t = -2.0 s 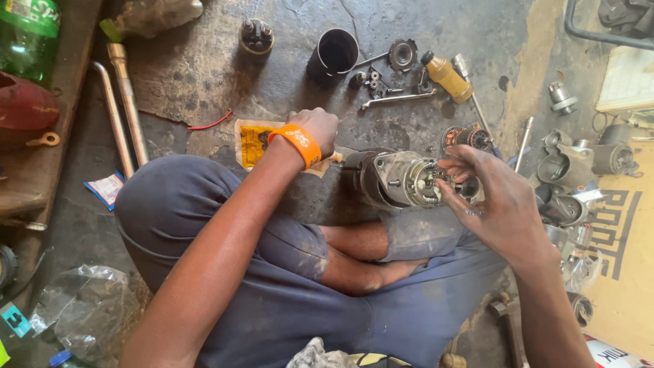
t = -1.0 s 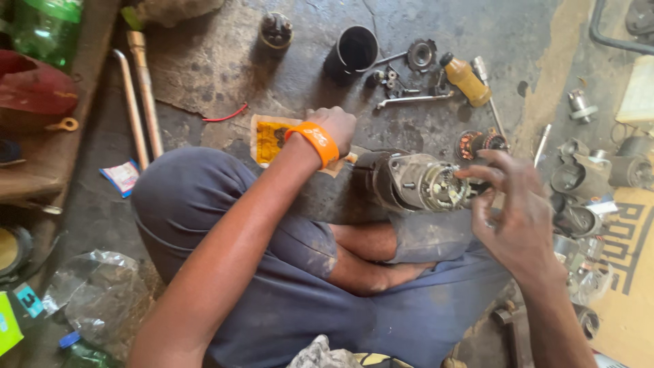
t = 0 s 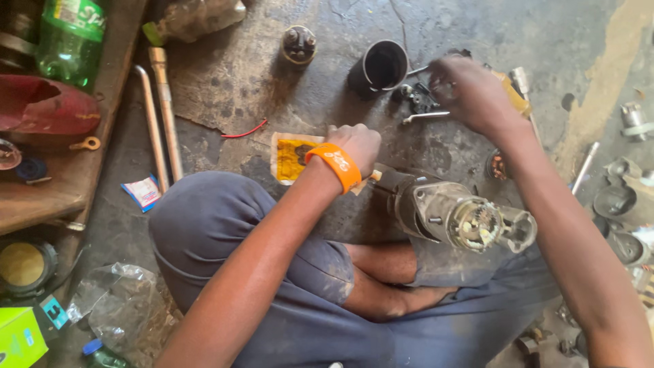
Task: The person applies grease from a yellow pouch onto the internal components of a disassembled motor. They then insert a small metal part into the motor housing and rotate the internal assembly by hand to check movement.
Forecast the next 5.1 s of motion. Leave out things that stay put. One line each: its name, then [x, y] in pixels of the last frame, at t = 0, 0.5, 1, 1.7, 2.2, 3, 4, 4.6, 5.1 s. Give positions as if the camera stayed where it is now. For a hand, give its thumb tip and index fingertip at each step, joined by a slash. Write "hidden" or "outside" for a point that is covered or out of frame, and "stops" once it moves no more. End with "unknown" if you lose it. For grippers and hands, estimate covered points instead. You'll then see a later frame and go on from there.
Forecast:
small metal gear: hidden [504, 240] [483, 244] [478, 241] [475, 238] hidden hidden hidden hidden
small metal gear: hidden hidden hidden hidden hidden [436, 91] hidden [471, 235] [471, 233]
right hand: [438, 90]/[435, 64] [508, 262]/[539, 206] [485, 246]/[518, 204] [521, 274]/[533, 238] [521, 275]/[539, 234] [440, 98]/[436, 62] [514, 131]/[549, 88] [477, 245]/[507, 200] [479, 246]/[495, 208]

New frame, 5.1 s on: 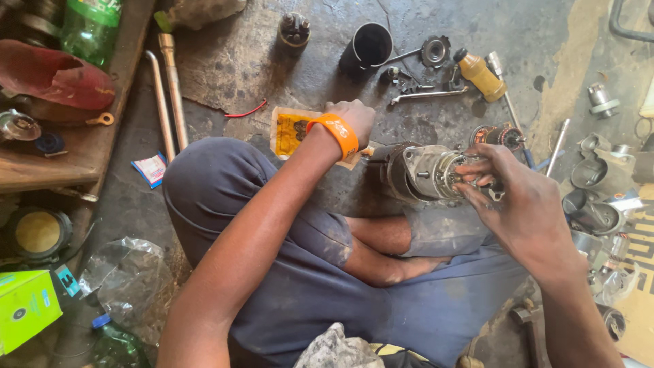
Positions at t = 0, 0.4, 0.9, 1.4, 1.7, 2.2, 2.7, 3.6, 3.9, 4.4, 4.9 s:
yellow grease pouch: [311, 137] [312, 137] [313, 138] [312, 140] [311, 139] [343, 154] [405, 311] [415, 333] [426, 354] outside [429, 361]
left hand: [360, 136]/[360, 129] [359, 135]/[361, 128] [361, 134]/[362, 128] [359, 136]/[360, 128] [355, 134]/[355, 128] [368, 123]/[375, 106] [407, 272]/[407, 253] [422, 285]/[419, 275] [431, 307]/[434, 288] [437, 339]/[437, 324] [433, 323]/[437, 318]
right hand: [464, 190]/[475, 152] [462, 189]/[468, 168] [435, 95]/[447, 52] [493, 86]/[495, 57] [463, 128]/[492, 91] [496, 240]/[508, 210] [419, 276]/[431, 238] [434, 294]/[444, 258] [435, 301]/[440, 264] [446, 322]/[466, 279] [447, 315]/[474, 275]

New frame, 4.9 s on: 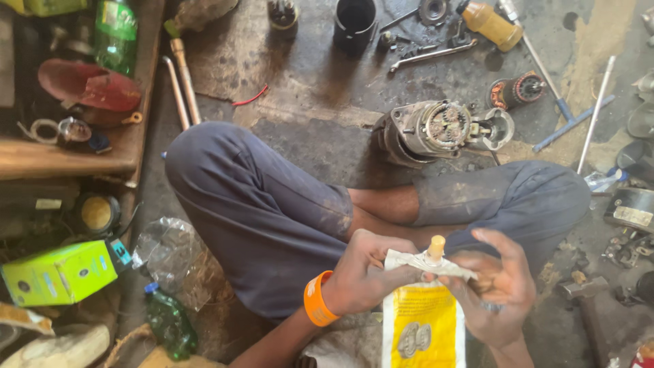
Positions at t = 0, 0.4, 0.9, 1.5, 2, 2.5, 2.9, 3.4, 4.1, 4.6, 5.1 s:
yellow grease pouch: [424, 317] [423, 321] [425, 324] [330, 106] [317, 40] [321, 42] [320, 43] [320, 42] [318, 46] [319, 46] [359, 111]
left hand: [422, 276]/[428, 272] [423, 282]/[426, 275] [432, 287]/[432, 288] [277, 75]/[282, 57] [264, 2]/outside [272, 7]/[282, 6] [269, 2]/[281, 5] [270, 4]/outside [272, 3]/[282, 3] [271, 6]/[281, 5] [351, 64]/[360, 57]
right hand: [450, 274]/[478, 231] [475, 293]/[459, 224] [478, 300]/[451, 256] [438, 177]/[469, 111] [454, 173]/[475, 125] [453, 166]/[469, 118] [427, 171]/[451, 116] [441, 181]/[456, 135] [435, 170]/[447, 122] [427, 185]/[450, 127] [442, 193]/[456, 143]

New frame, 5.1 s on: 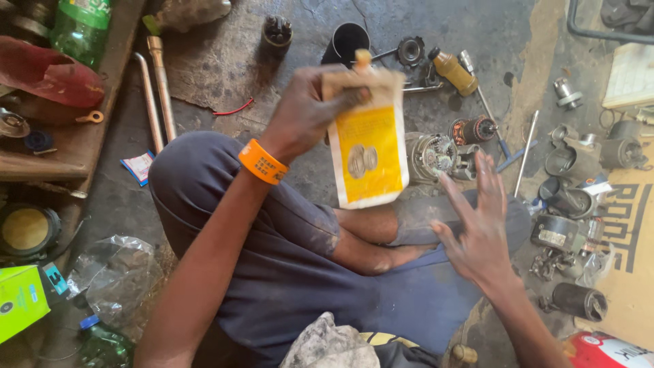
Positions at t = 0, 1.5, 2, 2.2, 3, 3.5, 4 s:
yellow grease pouch: [366, 138] [377, 260] [406, 239] [413, 246] [416, 259] [417, 279] [414, 290]
left hand: [366, 95]/[371, 89] [413, 216]/[421, 206] [418, 216]/[418, 211] [421, 211]/[406, 224] [416, 215]/[422, 211] [417, 226]/[422, 219] [418, 239]/[428, 228]
right hand: [433, 218]/[444, 174] [423, 225]/[437, 191] [427, 225]/[449, 186] [432, 216]/[445, 186] [433, 219]/[443, 196] [431, 234]/[476, 183] [437, 249]/[512, 199]

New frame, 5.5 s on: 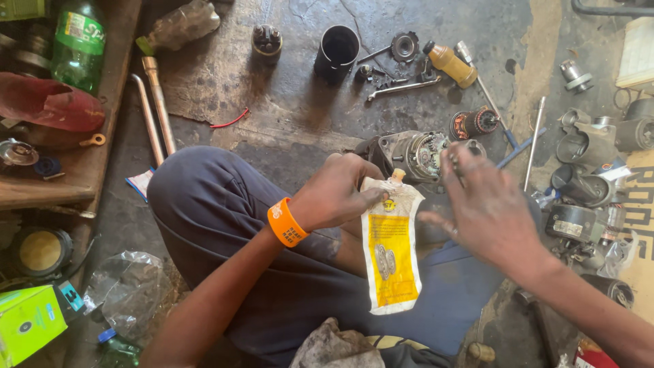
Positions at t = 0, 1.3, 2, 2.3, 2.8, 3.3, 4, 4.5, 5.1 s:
yellow grease pouch: [391, 247] [381, 254] [374, 253] [374, 251] [373, 246] [362, 253] [360, 242] [361, 241] [376, 262]
left hand: [382, 192]/[381, 182] [379, 199]/[380, 186] [374, 200]/[372, 191] [375, 198]/[373, 193] [372, 192]/[371, 189] [368, 198]/[366, 193] [362, 191]/[359, 188] [366, 192]/[366, 187] [389, 221]/[383, 216]
right hand: [423, 216]/[449, 153] [442, 185]/[436, 155] [448, 199]/[445, 153] [429, 212]/[444, 155] [436, 215]/[437, 158] [420, 208]/[434, 152] [479, 203]/[452, 158] [425, 215]/[445, 172] [393, 229]/[403, 199]

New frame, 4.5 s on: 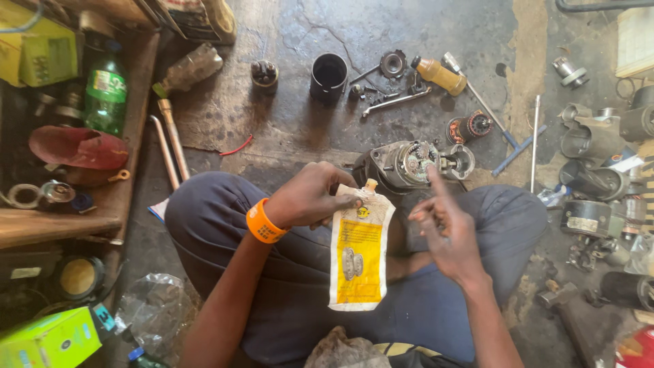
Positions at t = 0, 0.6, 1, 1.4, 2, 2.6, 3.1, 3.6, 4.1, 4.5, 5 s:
yellow grease pouch: [360, 249] [379, 269] [382, 273] [392, 259] [393, 272] [407, 277] [409, 281] [412, 287] [415, 294] [411, 305] [380, 295]
left hand: [360, 202]/[361, 198] [386, 228]/[381, 224] [390, 237]/[391, 230] [396, 240]/[395, 233] [404, 244]/[401, 240] [408, 235]/[408, 228] [406, 236]/[411, 232] [409, 241]/[412, 237] [416, 247]/[415, 247] [418, 257]/[418, 260] [390, 250]/[385, 252]
right hand: [422, 219]/[439, 177] [394, 236]/[402, 207] [402, 248]/[408, 220] [407, 244]/[418, 217] [415, 244]/[426, 214] [426, 239]/[431, 212] [427, 245]/[440, 215] [430, 246]/[443, 212] [430, 254]/[433, 213] [437, 273]/[437, 234] [434, 214]/[450, 154]

